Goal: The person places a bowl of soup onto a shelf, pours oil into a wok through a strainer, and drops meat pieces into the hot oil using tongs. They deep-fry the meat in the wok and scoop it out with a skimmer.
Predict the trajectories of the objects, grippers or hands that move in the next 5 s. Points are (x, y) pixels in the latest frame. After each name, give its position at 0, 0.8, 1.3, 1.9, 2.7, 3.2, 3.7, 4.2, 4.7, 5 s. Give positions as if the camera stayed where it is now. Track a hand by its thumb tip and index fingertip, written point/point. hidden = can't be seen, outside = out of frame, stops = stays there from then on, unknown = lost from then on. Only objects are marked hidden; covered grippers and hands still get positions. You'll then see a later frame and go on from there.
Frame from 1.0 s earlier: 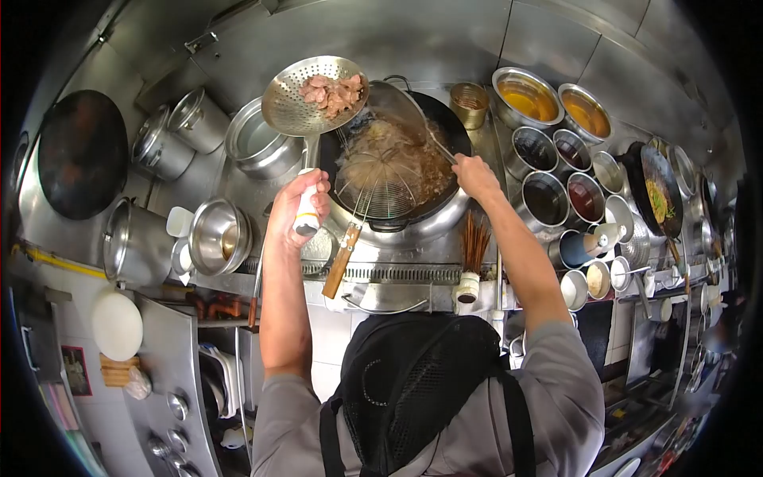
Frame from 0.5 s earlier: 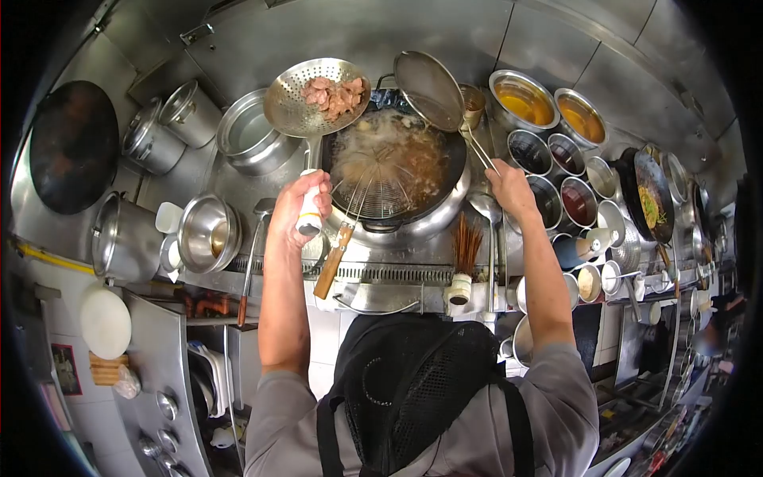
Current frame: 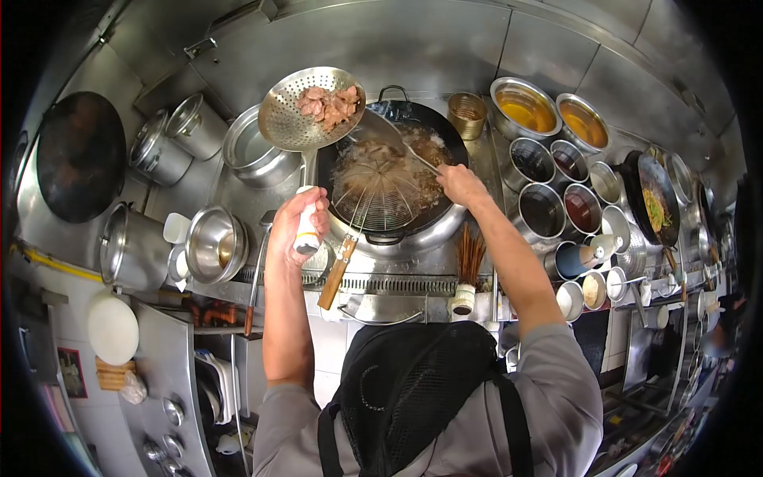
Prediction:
perforated steel skimmer with white handle, holding meat pieces: (311, 117) (310, 122) (307, 135) (328, 149) (315, 147) (300, 149) (301, 147) (340, 156) (306, 114) (301, 92)
fine mesh strainer with metal handle: (379, 132) (423, 97) (426, 118) (402, 89) (423, 160) (433, 131) (446, 163) (416, 101) (403, 114) (393, 108)
left hand: (311, 188)/(320, 189) (315, 190)/(325, 190) (313, 201)/(321, 204) (341, 200)/(343, 205) (322, 204)/(328, 207) (312, 208)/(317, 210) (317, 205)/(318, 208) (346, 210)/(348, 215) (301, 182)/(311, 185) (291, 169)/(303, 172)
right hand: (441, 177)/(442, 173) (483, 169)/(487, 167) (478, 175)/(483, 178) (458, 165)/(460, 175) (473, 240)/(479, 241) (476, 222)/(483, 223) (461, 235)/(462, 244) (451, 200)/(454, 207) (471, 176)/(477, 176) (471, 122)/(469, 123)

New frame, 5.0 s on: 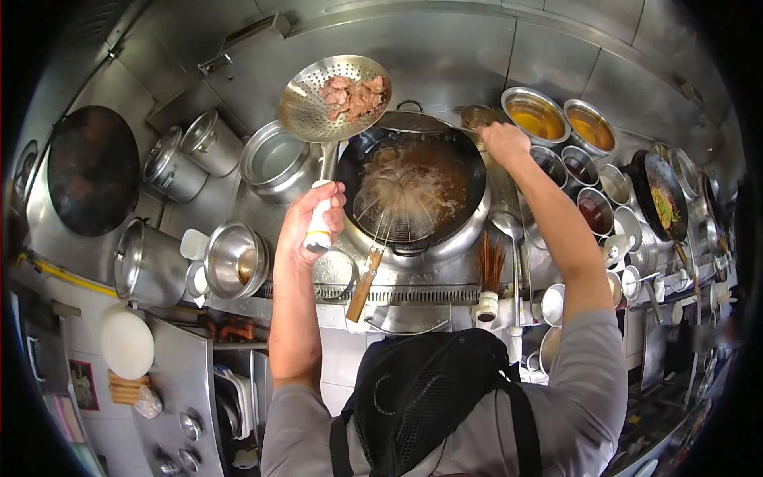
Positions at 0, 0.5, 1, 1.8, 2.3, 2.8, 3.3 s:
perforated steel skimmer with white handle, holding meat pieces: (334, 107) (331, 118) (332, 118) (333, 119) (337, 126) (357, 150) (330, 153)
fine mesh strainer with metal handle: (415, 123) (397, 140) (405, 121) (403, 129) (415, 112) (439, 117) (454, 136)
left hand: (327, 182)/(338, 185) (336, 196)/(347, 198) (337, 192)/(348, 193) (339, 191)/(350, 191) (343, 193)/(354, 195) (356, 207)/(367, 210) (350, 205)/(354, 210)
right hand: (490, 134)/(487, 134) (471, 136)/(473, 133) (484, 143)/(487, 146) (476, 139)/(479, 135) (495, 139)/(501, 137) (517, 169)/(520, 164) (495, 208)/(498, 220)

